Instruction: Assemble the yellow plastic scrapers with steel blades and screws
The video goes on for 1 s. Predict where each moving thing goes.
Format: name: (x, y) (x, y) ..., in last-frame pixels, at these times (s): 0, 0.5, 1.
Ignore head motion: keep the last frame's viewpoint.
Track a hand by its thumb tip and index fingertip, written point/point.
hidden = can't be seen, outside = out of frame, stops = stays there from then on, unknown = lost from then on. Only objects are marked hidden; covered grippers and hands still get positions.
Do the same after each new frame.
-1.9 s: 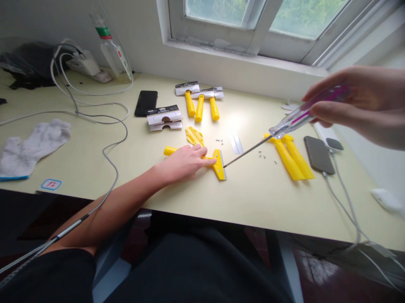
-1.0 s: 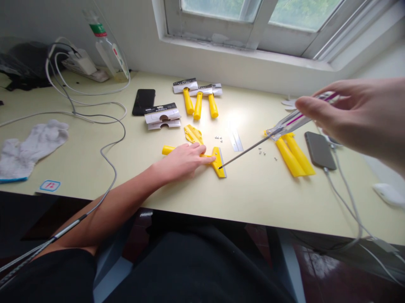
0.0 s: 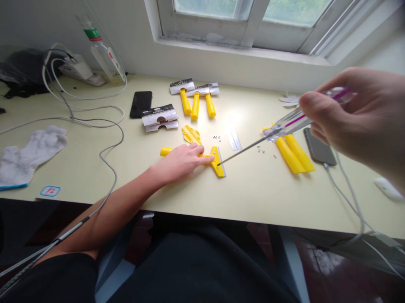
right hand: (300, 96)/(308, 105) (302, 99)/(310, 106) (304, 106)/(312, 110)

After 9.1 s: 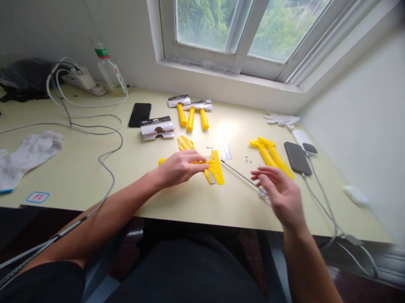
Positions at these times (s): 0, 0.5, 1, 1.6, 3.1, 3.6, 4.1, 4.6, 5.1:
yellow scraper handle: (201, 165) (198, 164) (199, 165) (202, 163) (208, 169) (202, 169) (197, 171) (203, 151) (293, 152)
left hand: (203, 169)/(208, 170) (202, 167)/(207, 168) (202, 168)/(207, 169) (204, 168)/(209, 167) (209, 179)/(205, 173) (205, 175)/(206, 168) (193, 176)/(205, 165) (197, 152)/(198, 157) (213, 184)/(216, 156)
right hand: (259, 178)/(257, 172) (213, 160)/(215, 151) (210, 159)/(209, 158) (231, 151)/(230, 151) (212, 169)/(209, 174) (254, 163)/(252, 166) (260, 170)/(255, 167) (190, 166)/(189, 152) (291, 156)/(293, 155)

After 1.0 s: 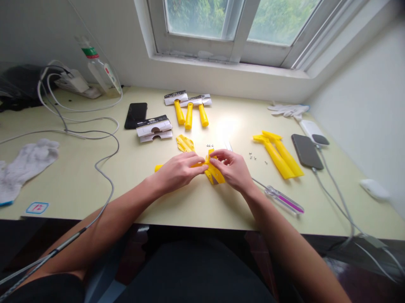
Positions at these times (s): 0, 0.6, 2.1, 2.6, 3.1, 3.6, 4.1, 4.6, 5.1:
yellow scraper handle: (199, 167) (201, 165) (207, 172) (201, 171) (196, 173) (199, 154) (302, 145) (303, 161) (303, 161)
yellow plastic clamp plate: (209, 177) (209, 177) (209, 177) (209, 177) (209, 177) (209, 177) (209, 177) (209, 170) (205, 169)
steel scraper blade: (215, 180) (215, 180) (215, 180) (215, 180) (215, 180) (215, 180) (215, 180) (215, 180) (213, 170)
left hand: (202, 170)/(208, 170) (203, 169)/(209, 168) (209, 181)/(205, 175) (205, 177)/(206, 168) (193, 177)/(205, 165) (194, 154)/(195, 158) (214, 186)/(216, 155) (215, 186)/(215, 152) (210, 183)/(210, 147)
right hand: (210, 159)/(209, 157) (233, 149)/(232, 148) (212, 171)/(210, 175) (258, 159)/(256, 163) (266, 168)/(260, 164) (187, 170)/(186, 154) (300, 150)/(302, 148) (257, 162)/(254, 147) (218, 187)/(206, 157)

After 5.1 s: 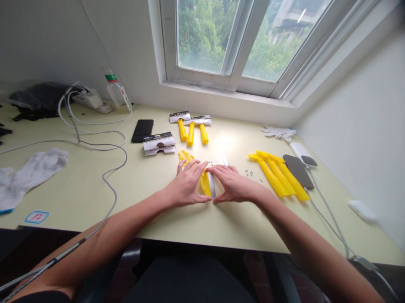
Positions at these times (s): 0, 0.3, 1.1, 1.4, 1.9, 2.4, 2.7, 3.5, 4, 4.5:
yellow plastic clamp plate: (205, 183) (194, 169) (189, 164) stops
steel scraper blade: (212, 185) (212, 186) (217, 205) (222, 221) (227, 230) (228, 232) (228, 230) (229, 234) (232, 234) (226, 166)
left hand: (209, 198)/(210, 163) (201, 181)/(197, 151) (196, 173)/(192, 150) (197, 174)/(194, 152) (197, 174)/(194, 152) (197, 174)/(194, 152) (197, 174)/(194, 152) (196, 174)/(195, 152) (197, 174)/(195, 152) (198, 177)/(204, 172)
right hand: (216, 202)/(206, 172) (215, 201)/(205, 173) (223, 224)/(208, 189) (228, 242)/(213, 204) (231, 250)/(217, 213) (233, 251)/(217, 214) (233, 248)/(217, 213) (235, 251)/(218, 218) (240, 252)/(222, 215) (228, 176)/(220, 154)

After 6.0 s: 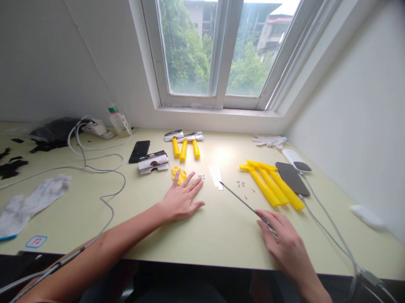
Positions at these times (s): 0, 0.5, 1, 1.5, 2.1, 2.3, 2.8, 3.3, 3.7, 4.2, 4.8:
screwdriver with clear purple handle: (261, 217) (247, 221) (246, 217) stops
yellow scraper with blade: (196, 147) (196, 147) (195, 144) (203, 141) (197, 161) (202, 165) (198, 161) (188, 168) (200, 169) (210, 173) (247, 154)
black and white cardboard sleeve: (195, 136) (195, 136) (194, 136) (205, 131) (198, 143) (211, 147) (208, 169) (194, 163) (204, 172) (210, 181) (193, 164)
left hand: (204, 201)/(205, 181) (207, 191)/(206, 173) (204, 151)/(200, 151) (205, 152)/(207, 147) (200, 185)/(200, 175) (203, 190)/(203, 177) (193, 176)/(198, 167) (194, 176)/(194, 175) (197, 183)/(194, 166) (199, 187)/(199, 190) (181, 172)/(178, 176)
right hand: (261, 224)/(257, 212) (250, 227)/(246, 218) (251, 223)/(250, 219) (251, 222)/(251, 210) (198, 170)/(191, 167) (204, 171)/(198, 169) (197, 182)/(190, 168) (223, 163)/(218, 158) (219, 165)/(213, 167) (229, 162)/(223, 163) (274, 148)/(268, 148)

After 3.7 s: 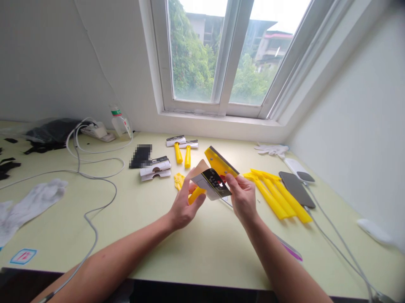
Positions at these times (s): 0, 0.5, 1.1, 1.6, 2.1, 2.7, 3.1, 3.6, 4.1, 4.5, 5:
screwdriver with clear purple handle: (283, 244) (283, 244) (283, 244) (283, 244) (283, 244) (283, 244) (260, 230) (301, 235) (260, 204) (257, 208) (243, 190)
yellow scraper with blade: (208, 178) (217, 184) (255, 164) (216, 184) (200, 201) (196, 195) (195, 202) (199, 214) (199, 215) (195, 218) (196, 217)
black and white cardboard sleeve: (209, 181) (215, 191) (198, 172) (160, 164) (156, 165) (155, 181) stops
left hand: (203, 193)/(200, 175) (205, 198)/(205, 200) (186, 181)/(183, 185) (152, 167)/(150, 160) (146, 163)/(142, 156) (201, 201)/(201, 200) (196, 214)/(193, 207) (193, 219)/(210, 213) (195, 222)/(208, 221) stops
right hand: (227, 175)/(220, 177) (238, 172)/(231, 173) (284, 160)/(276, 159) (235, 168)/(229, 171) (215, 179)/(209, 186) (215, 178)/(208, 182) (262, 238)/(263, 223) (325, 248)/(341, 236) (283, 204)/(294, 196) (281, 209)/(292, 201) (254, 183)/(270, 178)

